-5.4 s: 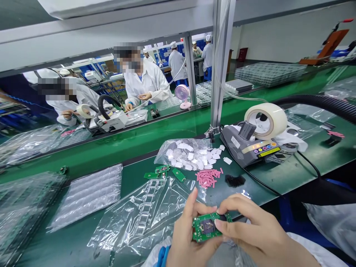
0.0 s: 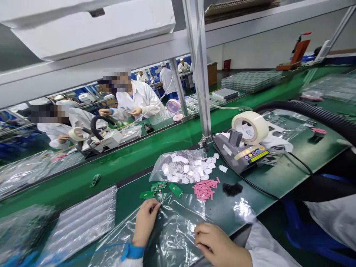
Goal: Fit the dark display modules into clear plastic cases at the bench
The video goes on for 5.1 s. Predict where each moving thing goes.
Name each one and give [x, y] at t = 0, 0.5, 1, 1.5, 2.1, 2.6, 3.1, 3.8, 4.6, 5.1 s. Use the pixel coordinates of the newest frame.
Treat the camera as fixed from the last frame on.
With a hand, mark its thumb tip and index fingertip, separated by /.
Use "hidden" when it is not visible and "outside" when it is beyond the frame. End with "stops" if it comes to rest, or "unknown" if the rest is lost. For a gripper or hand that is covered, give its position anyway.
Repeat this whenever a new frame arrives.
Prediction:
clear plastic case: [157, 202] [166, 197] [230, 207] [241, 199] outside outside [322, 222] [224, 262] [223, 248] [210, 249]
dark display module: hidden hidden hidden [252, 180] outside outside [338, 213] [227, 231] [223, 225] [215, 224]
left hand: [160, 204]/[159, 206] [163, 202]/[161, 208] [225, 204]/[222, 196] [240, 187]/[240, 189] outside outside [335, 216]/[321, 210] outside/[234, 259] outside/[228, 247] [202, 252]/[215, 235]
right hand: [201, 246]/[196, 251] [207, 232]/[198, 223] [242, 205]/[234, 203] [248, 181]/[248, 179] outside outside [347, 211]/[326, 202] [232, 228]/[223, 205] [228, 218]/[230, 225] [233, 232]/[239, 242]

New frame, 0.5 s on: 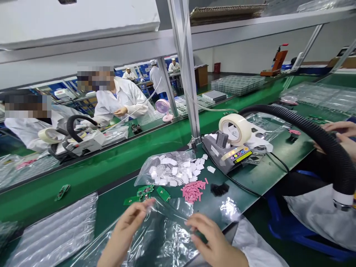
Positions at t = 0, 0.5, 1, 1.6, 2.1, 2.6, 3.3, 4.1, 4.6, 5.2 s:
clear plastic case: [150, 204] [216, 210] [227, 201] [347, 218] [336, 208] [295, 218] outside [204, 257] [192, 258] [192, 250]
dark display module: hidden hidden [237, 181] outside [347, 220] [309, 207] [209, 238] [206, 231] [199, 230] [201, 228]
left hand: [147, 210]/[146, 216] [211, 207]/[208, 198] [225, 188]/[226, 190] [342, 206]/[348, 212] [336, 199]/[338, 201] [305, 212]/[295, 207] outside outside/[209, 255] [183, 263]/[198, 242] [186, 255]/[198, 238]
right hand: [194, 237]/[184, 228] [227, 206]/[220, 205] [234, 182]/[234, 179] [350, 210]/[335, 204] [343, 208]/[336, 210] [316, 205]/[300, 198] [214, 234]/[207, 210] [211, 224]/[213, 230] [216, 237]/[222, 246] [205, 238]/[201, 219]

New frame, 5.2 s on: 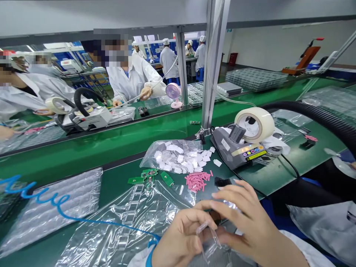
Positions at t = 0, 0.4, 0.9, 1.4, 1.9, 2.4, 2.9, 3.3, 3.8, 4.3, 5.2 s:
clear plastic case: [209, 239] [202, 239] [207, 261] [225, 266] [226, 258] [206, 220] [208, 223] [204, 225] [204, 220] [198, 207] [196, 218]
dark display module: [216, 218] [220, 217] [217, 228] [222, 229] [222, 223] [217, 207] [224, 210] [220, 213] [206, 218] [198, 207] [196, 218]
left hand: [203, 244]/[214, 228] [197, 245]/[213, 230] outside/[220, 261] outside/[234, 261] outside/[233, 255] [196, 220]/[213, 220] [198, 213]/[217, 219] [197, 222]/[213, 215] [208, 226]/[199, 215] [200, 213]/[196, 206] [189, 213]/[203, 204]
right hand: [218, 229]/[213, 209] [232, 246]/[221, 211] [230, 230]/[227, 218] [230, 215]/[230, 227] [230, 211]/[229, 222] [244, 223]/[249, 236] [239, 217]/[231, 197] [227, 221]/[223, 204] [212, 227]/[216, 219] [210, 211]/[211, 202] [210, 187]/[212, 196]

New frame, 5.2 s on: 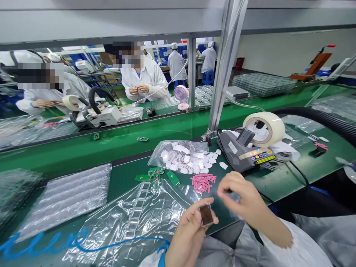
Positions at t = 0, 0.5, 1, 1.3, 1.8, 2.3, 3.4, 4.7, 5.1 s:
clear plastic case: [206, 215] [219, 220] [218, 220] [209, 212] [228, 225] [235, 227] [228, 213] [232, 228] [234, 230]
dark display module: [206, 215] [220, 221] [218, 221] [209, 213] [228, 227] [236, 229] [228, 214] hidden hidden
pink connector strip: hidden [215, 211] [216, 211] [205, 204] [223, 214] [230, 216] [226, 203] hidden [229, 220]
white backlight sheet: [223, 165] [223, 165] [224, 164] [221, 166] [229, 205] [234, 207] [238, 206] [236, 228] [238, 231]
left hand: [200, 210]/[212, 202] [220, 214]/[232, 215] [213, 214]/[224, 211] [202, 209]/[211, 204] [220, 220]/[233, 218] [230, 224]/[237, 219] [221, 208]/[235, 208] [230, 210]/[243, 233] [232, 219]/[240, 226]
right hand: [218, 187]/[220, 195] [223, 207]/[224, 219] [219, 168]/[219, 168] [214, 166]/[215, 166] [230, 202]/[227, 192] [238, 202]/[226, 197] [250, 200]/[238, 195] [248, 231]/[238, 236] [243, 248]/[236, 239]

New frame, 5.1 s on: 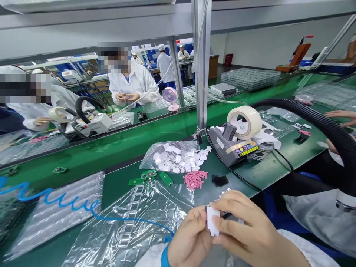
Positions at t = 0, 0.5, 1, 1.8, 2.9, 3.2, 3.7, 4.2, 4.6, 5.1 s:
clear plastic case: [210, 221] [219, 216] [245, 225] [221, 199] [197, 200] [193, 201] [170, 209] [150, 217] [179, 224] hidden
dark display module: hidden hidden hidden [221, 199] [197, 200] [193, 202] [170, 210] hidden hidden hidden
pink connector strip: [206, 212] [215, 206] [217, 199] [220, 190] hidden hidden hidden hidden hidden hidden
white backlight sheet: [214, 221] [221, 216] [247, 225] [222, 206] hidden hidden hidden [150, 216] [181, 224] [195, 214]
pink connector strip: hidden hidden hidden hidden [194, 192] [192, 194] [170, 203] hidden hidden hidden
green circuit board: [166, 178] [166, 178] [166, 178] [166, 178] [166, 178] [166, 178] [166, 178] [164, 178] [175, 215] [190, 229]
left hand: [208, 211]/[217, 217] [221, 208]/[227, 215] [240, 208]/[248, 211] [217, 195]/[215, 196] [192, 198]/[191, 202] [192, 199]/[189, 205] [166, 209]/[166, 216] [155, 217]/[148, 202] [182, 226]/[172, 195] [200, 226]/[182, 186]
right hand: [217, 236]/[212, 228] [226, 229]/[217, 222] [264, 238]/[242, 216] [241, 176]/[242, 184] [200, 206]/[203, 216] [193, 203]/[198, 213] [185, 184]/[185, 185] [167, 179]/[166, 181] [192, 211]/[179, 218] [212, 232]/[199, 228]

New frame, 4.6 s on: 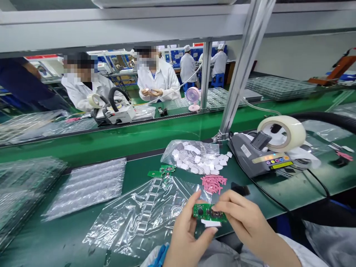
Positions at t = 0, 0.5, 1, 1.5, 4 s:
white backlight sheet: [211, 223] [234, 217] hidden hidden hidden
green circuit board: [209, 213] [237, 231] [239, 228] [224, 216] [149, 138]
left hand: [213, 225]/[200, 192] [236, 231]/[218, 185] [234, 234]/[213, 185] [231, 212]/[220, 184] [211, 238]/[206, 241]
right hand: [227, 213]/[214, 217] [256, 240]/[243, 232] [256, 233]/[243, 234] [226, 211]/[216, 201] [215, 240]/[206, 234]

